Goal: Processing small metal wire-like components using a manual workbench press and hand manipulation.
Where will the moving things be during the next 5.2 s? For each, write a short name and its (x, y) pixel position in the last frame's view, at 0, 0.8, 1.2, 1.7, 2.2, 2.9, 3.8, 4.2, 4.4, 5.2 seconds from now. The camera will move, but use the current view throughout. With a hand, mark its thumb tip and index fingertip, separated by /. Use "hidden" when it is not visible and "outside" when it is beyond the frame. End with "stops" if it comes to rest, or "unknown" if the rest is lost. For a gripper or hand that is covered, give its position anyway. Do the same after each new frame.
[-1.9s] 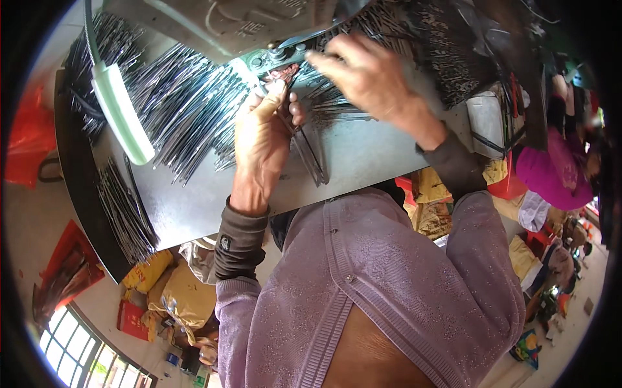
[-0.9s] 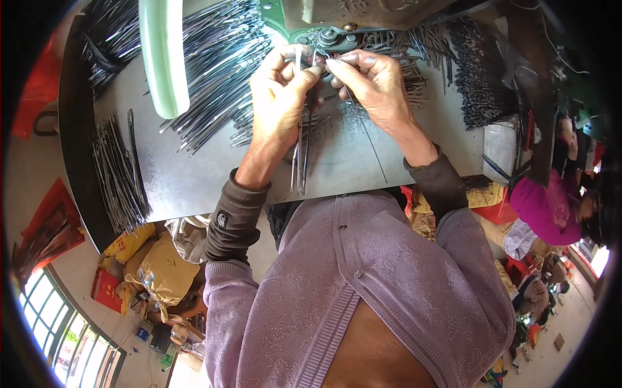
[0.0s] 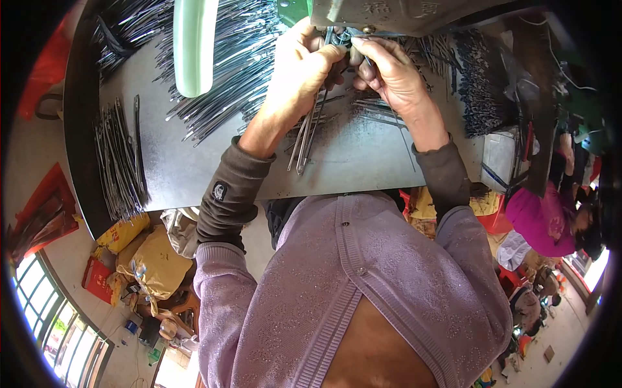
folding metal umbrella rib assembly: (313, 109) (323, 106) (331, 103) (313, 113) (194, 129) hidden hidden hidden hidden hidden
thin metal wire: (394, 112) (355, 114) (366, 112) (334, 125) hidden hidden hidden hidden hidden hidden
short metal strip: hidden hidden hidden hidden hidden (306, 82) (320, 47) (322, 44) (322, 44) (323, 115)
short metal link: hidden hidden hidden hidden (388, 93) (359, 97) (357, 55) (355, 53) (355, 52) (317, 96)
left hand: (343, 50)/(343, 36) (349, 51)/(340, 40) (350, 40)/(337, 37) (344, 36)/(341, 41) (204, 121)/(199, 110) (311, 80)/(311, 72) (316, 52)/(332, 38) (316, 48)/(329, 34) (315, 49)/(328, 34) (264, 57)/(263, 47)
right hand: (357, 42)/(351, 55) (348, 77)/(345, 103) (352, 65)/(349, 93) (330, 134)/(324, 152) (384, 101)/(384, 90) (350, 97)/(353, 91) (351, 55)/(343, 64) (348, 51)/(343, 61) (348, 51)/(344, 61) (320, 93)/(310, 105)

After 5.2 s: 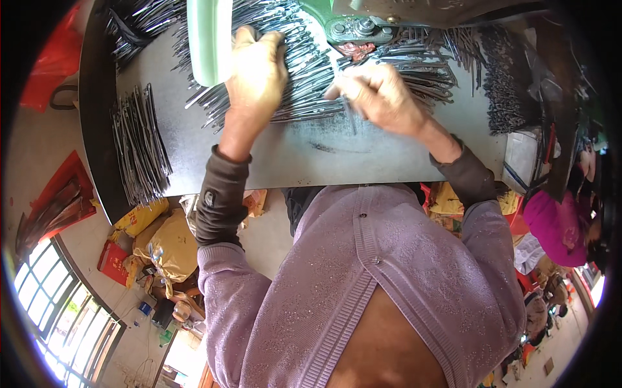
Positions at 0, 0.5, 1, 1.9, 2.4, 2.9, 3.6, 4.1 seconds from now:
short metal strip: (347, 105) (369, 151) (383, 64) (385, 52) (382, 54) (383, 55) (386, 63) (393, 62)
short metal link: (340, 85) (377, 152) (368, 66) (376, 51) (374, 52) (373, 52) (376, 59) (383, 60)
long metal umbrella rib: (255, 53) (285, 79) (303, 123) (314, 88) (314, 89) (337, 90) (360, 91) (336, 95)
left hand: (286, 45)/(285, 35) (323, 45)/(328, 33) (341, 59)/(349, 56) (359, 28)/(362, 23) (357, 26)/(364, 25) (350, 24)/(355, 23) (367, 27)/(369, 23) (362, 22)/(368, 26)
right hand: (344, 82)/(334, 94) (386, 149)/(383, 146) (374, 79)/(374, 83) (375, 46)/(372, 51) (373, 44)/(370, 51) (377, 44)/(366, 50) (376, 58)/(366, 65) (382, 56)/(377, 65)

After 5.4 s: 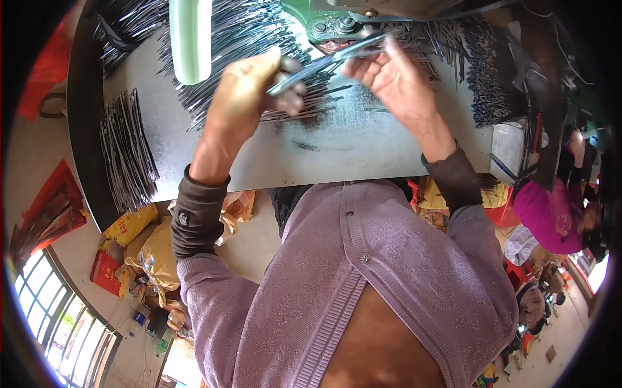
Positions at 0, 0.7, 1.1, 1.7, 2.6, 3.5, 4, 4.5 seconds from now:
long metal umbrella rib: (326, 63) (342, 19) (344, 19) (353, 21) (351, 122) (324, 110) (322, 92) (319, 93)
thin metal wire: hidden hidden hidden hidden (459, 71) (395, 109) (392, 103) (366, 105)
left hand: (277, 51)/(296, 69) (291, 23)/(307, 22) (295, 24)/(309, 23) (296, 23)/(304, 25) (346, 69)/(354, 71) (345, 50)/(340, 35) (351, 37)/(348, 21) (349, 36)/(345, 23)
right hand: (390, 38)/(362, 40) (410, 23)/(380, 16) (412, 22)/(385, 16) (408, 26)/(384, 25) (456, 53)/(457, 48) (358, 50)/(354, 53) (361, 34)/(354, 43) (356, 51)/(352, 80)

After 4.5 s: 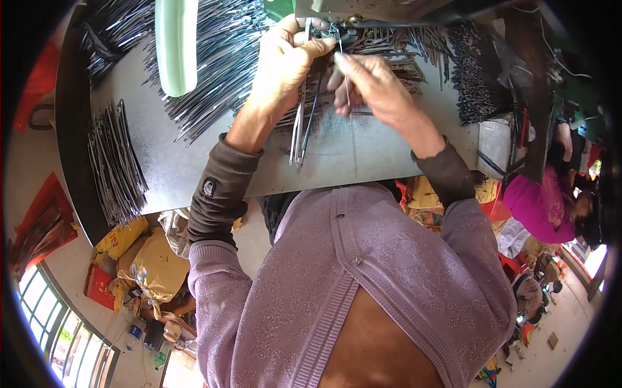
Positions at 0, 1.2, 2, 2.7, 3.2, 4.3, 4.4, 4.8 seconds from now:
long metal umbrella rib: (302, 99) (325, 87) (327, 89) (333, 91) (340, 102) (201, 130) (163, 145) (140, 162)
thin metal wire: (350, 109) (362, 98) (368, 94) (373, 95) (378, 100) (199, 141) (164, 149) hidden
left hand: (332, 40)/(327, 27) (337, 33)/(326, 35) (340, 33)/(327, 41) (341, 34)/(333, 37) (342, 30)/(332, 37) (202, 61)/(194, 53) (156, 93)/(135, 82) (281, 123)/(273, 118)
right hand: (338, 55)/(335, 84) (342, 58)/(347, 82) (346, 60)/(356, 81) (348, 62)/(358, 82) (349, 62)/(355, 86) (370, 87)/(372, 76) (372, 87)/(373, 77) (383, 86)/(387, 80)

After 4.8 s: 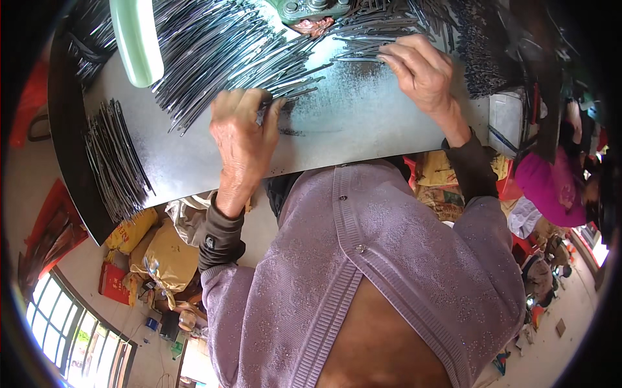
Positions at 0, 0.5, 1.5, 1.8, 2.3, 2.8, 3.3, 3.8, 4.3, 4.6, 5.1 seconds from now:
short metal strip: hidden (274, 92) (287, 29) (289, 28) (291, 27) (295, 25) (295, 11) (298, 10) (300, 12) (311, 12) (302, 100)
short metal link: (374, 59) (367, 71) (332, 31) (334, 28) (332, 28) (334, 28) (335, 13) (335, 14) (339, 16) (345, 25) (295, 87)
left hand: (277, 102)/(268, 97) (283, 96)/(281, 89) (288, 33)/(295, 18) (288, 31)/(297, 15) (286, 31)/(299, 13) (288, 32)/(301, 15) (287, 17)/outside (288, 18)/(303, 0) (291, 20)/outside (299, 29)/(313, 3) (220, 22)/(215, 18)
right hand: (384, 58)/(388, 50) (356, 73)/(364, 68) (328, 32)/(319, 33) (328, 29)/(321, 32) (328, 30)/(321, 33) (329, 29)/(322, 33) (330, 11)/(321, 17) (331, 12)/(322, 18) (333, 12)/(324, 18) (335, 9)/(326, 17) (299, 86)/(303, 88)

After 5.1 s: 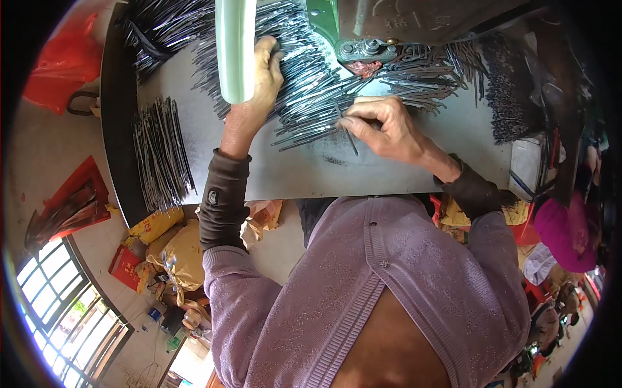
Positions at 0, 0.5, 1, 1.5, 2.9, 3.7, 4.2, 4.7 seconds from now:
short metal strip: (348, 134) (393, 137) (410, 108) (378, 71) (390, 70) (389, 72) (390, 82) (390, 76)
short metal link: (343, 121) (391, 129) (398, 106) (368, 76) (383, 68) (382, 69) stops
long metal umbrella rib: (267, 63) (290, 77) (312, 112) (315, 140) (329, 106) (328, 105) (334, 107) (369, 107)
left hand: (282, 50)/(278, 45) (317, 57)/(331, 46) (351, 84)/(350, 81) (342, 76)/(351, 66) (367, 46)/(372, 41) (364, 48)/(369, 42) (369, 51)/(372, 53) (368, 45)/(371, 47)
right hand: (347, 121)/(349, 122) (403, 136)/(404, 128) (402, 122)/(404, 122) (372, 90)/(372, 94) (381, 65)/(385, 77) (379, 64)/(378, 74) (380, 83)/(379, 94) (379, 76)/(380, 88)

